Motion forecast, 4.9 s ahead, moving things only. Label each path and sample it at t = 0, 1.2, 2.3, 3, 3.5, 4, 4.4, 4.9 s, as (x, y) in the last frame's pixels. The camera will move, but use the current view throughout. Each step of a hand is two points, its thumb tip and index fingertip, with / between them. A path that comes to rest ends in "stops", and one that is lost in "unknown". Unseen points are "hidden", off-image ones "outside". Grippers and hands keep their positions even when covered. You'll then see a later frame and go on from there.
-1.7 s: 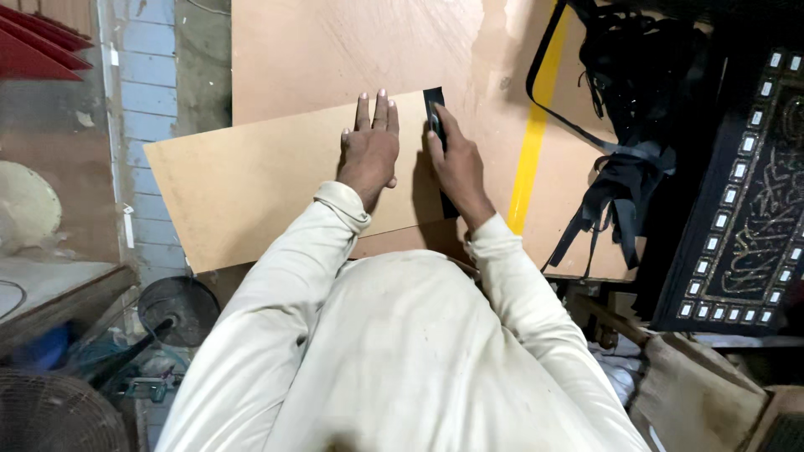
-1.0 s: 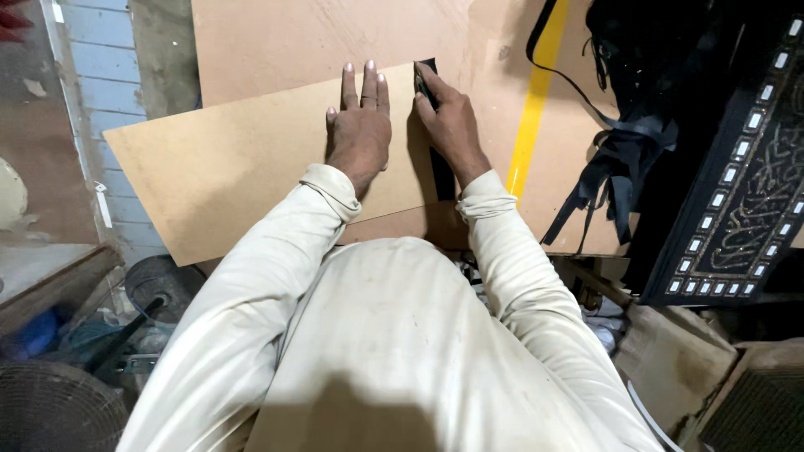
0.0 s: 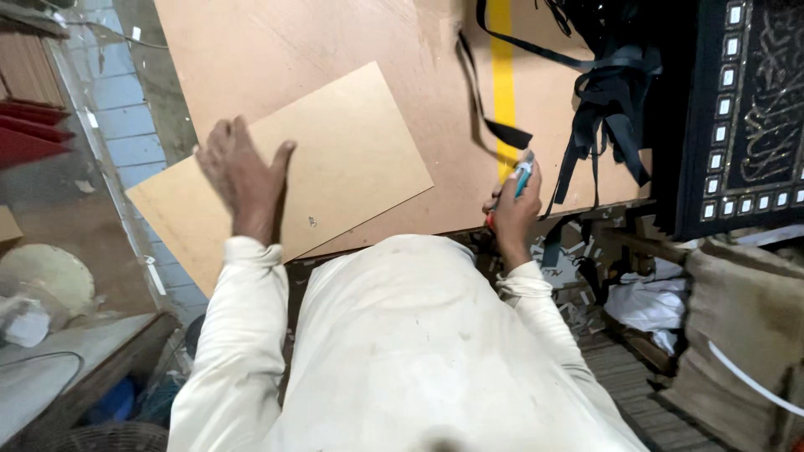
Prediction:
teal utility knife: (516, 182) (511, 185) (675, 248) outside outside outside (663, 181) (447, 105)
black calligraphy panel with tan backing: (289, 176) (49, 66) hidden outside hidden hidden hidden hidden
black calligraphy panel with tan backing: (760, 107) (760, 107) (760, 107) (747, 71) (709, 95) outside (305, 107) (297, 166)
wide black fabric strip: hidden hidden hidden hidden hidden hidden (76, 116) (148, 177)
left hand: (298, 149)/(242, 120) outside/(28, 125) unknown
right hand: (510, 174)/(523, 153) (508, 177)/(516, 159) (664, 249)/(670, 226) outside outside outside (663, 176)/(663, 149) (443, 112)/(452, 80)

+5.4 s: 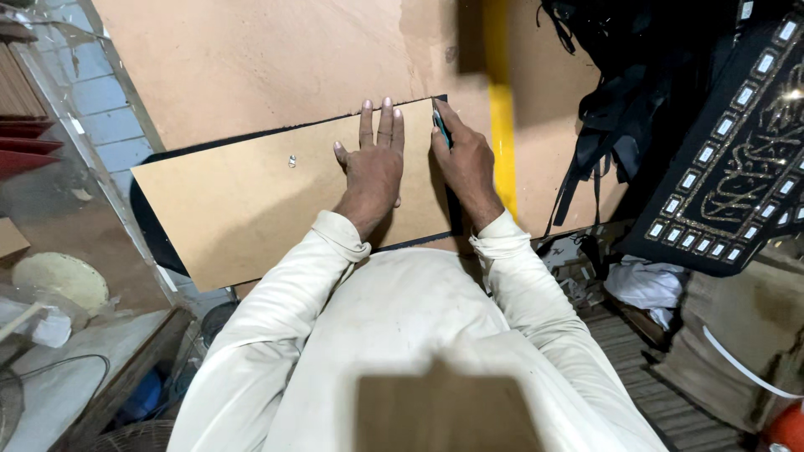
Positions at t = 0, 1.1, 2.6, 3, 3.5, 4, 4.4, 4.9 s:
teal utility knife: (441, 126) (477, 256) (510, 182) (483, 177) (266, 137) (194, 94) (217, 103) (395, 181)
black calligraphy panel with tan backing: (295, 191) (306, 192) (304, 214) (292, 199) (293, 199) (285, 202) (284, 207) (309, 198)
wide black fabric strip: (151, 229) (151, 229) (437, 270) (437, 260) stops
left hand: (393, 204)/(395, 111) (386, 184)/(337, 113) (299, 277)/(273, 293) (356, 208)/(283, 177) (319, 194)/(295, 174) (315, 210)/(301, 191) (313, 201)/(276, 167) (356, 207)/(269, 158)
right hand: (436, 130)/(439, 98) (472, 260)/(475, 234) (504, 192)/(497, 176) (479, 187)/(473, 167) (265, 142)/(227, 120) (192, 104)/(148, 77) (221, 112)/(183, 88) (399, 192)/(372, 170)

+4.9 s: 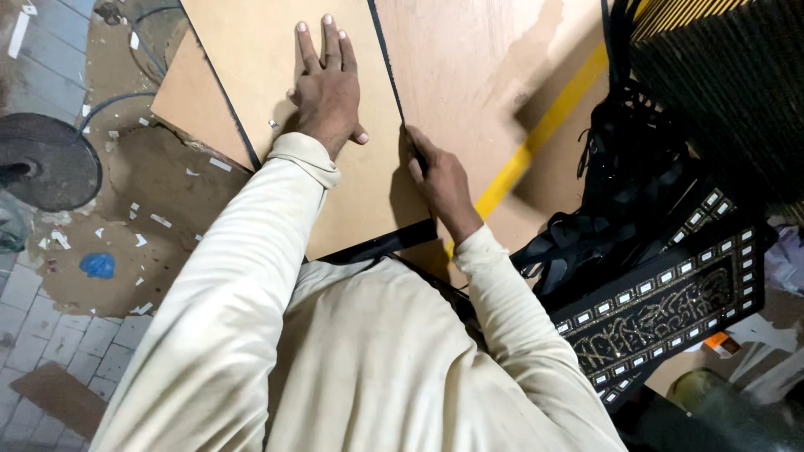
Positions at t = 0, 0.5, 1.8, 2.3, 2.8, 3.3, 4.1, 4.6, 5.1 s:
teal utility knife: (417, 151) (449, 259) outside (433, 204) (473, 273) (479, 271) (484, 262) (450, 129) (443, 104)
black calligraphy panel with tan backing: (320, 100) (316, 106) (298, 73) (319, 102) (321, 89) (308, 173) (297, 97) (279, 89) (273, 78)
wide black fabric strip: (383, 244) (383, 244) (383, 244) (383, 244) (385, 257) (420, 367) (444, 162) (438, 160) (438, 160)
thin black fabric strip: hidden hidden hidden hidden (407, 94) (569, 133) stops
left hand: (357, 144)/(336, 32) (355, 145)/(339, 33) (329, 106)/(336, 36) (362, 146)/(341, 34) (321, 179)/(244, 175) (255, 268)/(261, 237) (329, 195)/(318, 208) (378, 158)/(419, 80) (379, 161)/(418, 82)
right hand: (411, 161)/(410, 124) (447, 267)/(443, 237) outside (428, 210)/(426, 176) (467, 279)/(477, 255) (474, 279)/(483, 253) (477, 261)/(492, 246) (443, 133)/(471, 110) (435, 112)/(455, 85)

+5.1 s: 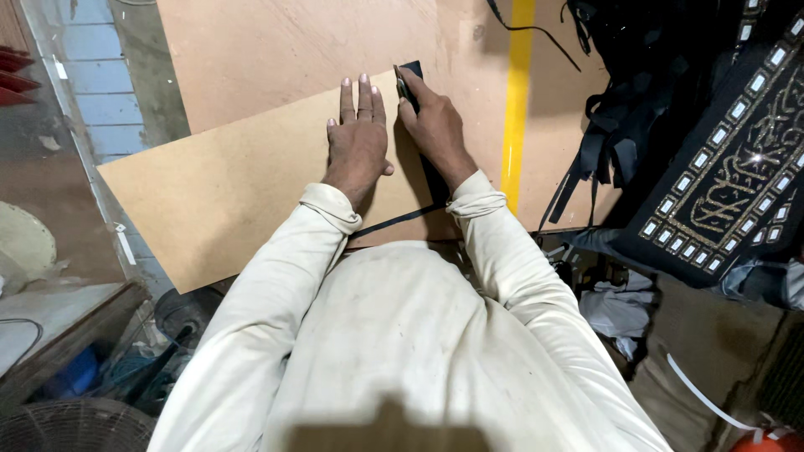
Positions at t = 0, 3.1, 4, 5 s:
teal utility knife: (404, 90) (533, 168) outside (352, 63)
black calligraphy panel with tan backing: (270, 176) (291, 137) (309, 131) (306, 130)
wide black fabric strip: (427, 151) (554, 137) hidden (528, 125)
left hand: (389, 173)/(372, 88) (325, 193)/(285, 178) (325, 129)/(321, 103) (351, 152)/(312, 60)
right hand: (403, 102)/(403, 66) (515, 177)/(538, 153) outside (352, 73)/(326, 34)

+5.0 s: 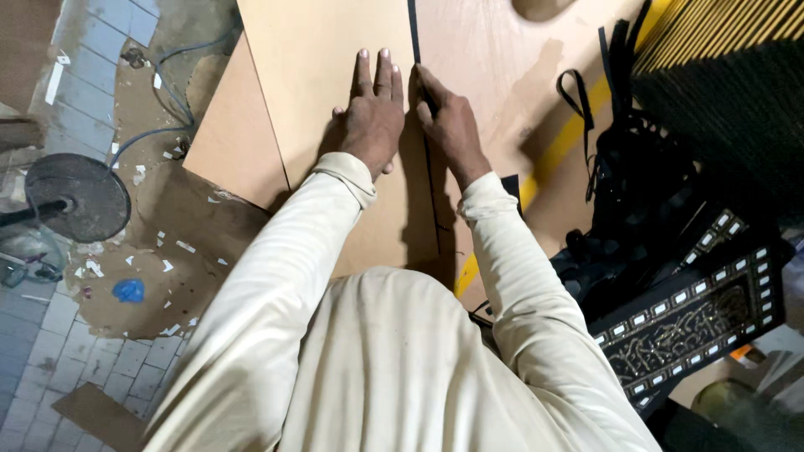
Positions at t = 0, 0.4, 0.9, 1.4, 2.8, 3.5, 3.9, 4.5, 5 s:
teal utility knife: (425, 95) (445, 253) (457, 293) (457, 281) (428, 394) (435, 444) (412, 439) (430, 434) outside
black calligraphy panel with tan backing: (339, 113) (351, 139) (344, 153) (246, 170) outside stops
black calligraphy panel with tan backing: (678, 329) (678, 329) (678, 329) (678, 329) (678, 329) (678, 329) (678, 329) (650, 339) (647, 340)
bunch of black fabric scraps: (628, 195) (628, 195) (628, 195) (628, 195) (628, 195) (588, 232) (448, 427) (330, 398) (330, 398)
thin black fabric strip: (417, 56) (417, 56) (417, 56) (417, 56) (497, 102) hidden hidden hidden hidden
left hand: (370, 159)/(392, 68) (395, 165)/(394, 74) (359, 190)/(278, 152) (208, 208)/(200, 198) (514, 196)/(499, 133) (547, 314)/(563, 307) (458, 414)/(475, 408) (538, 375)/(582, 396) (540, 387)/(571, 390)
right hand: (420, 102)/(421, 59) (440, 262)/(443, 232) (451, 296)/(459, 273) (446, 282)/(453, 270) (427, 388)/(435, 386) (437, 437)/(440, 435) (409, 436)/(412, 438) (428, 432)/(432, 433) outside

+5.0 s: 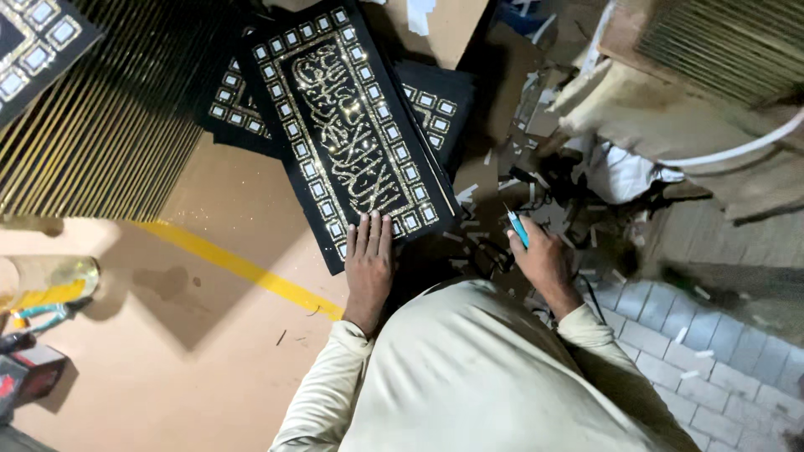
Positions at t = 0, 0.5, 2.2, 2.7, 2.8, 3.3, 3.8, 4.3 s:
teal utility knife: (518, 227) (508, 193) hidden hidden hidden (322, 300) (261, 317) (213, 311)
black calligraphy panel with tan backing: (345, 132) (344, 131) hidden hidden hidden (174, 386) (211, 431) (214, 431)
left hand: (395, 245)/(386, 218) (429, 241)/(405, 203) unknown
right hand: (511, 231)/(516, 218) (497, 197)/(501, 186) unknown

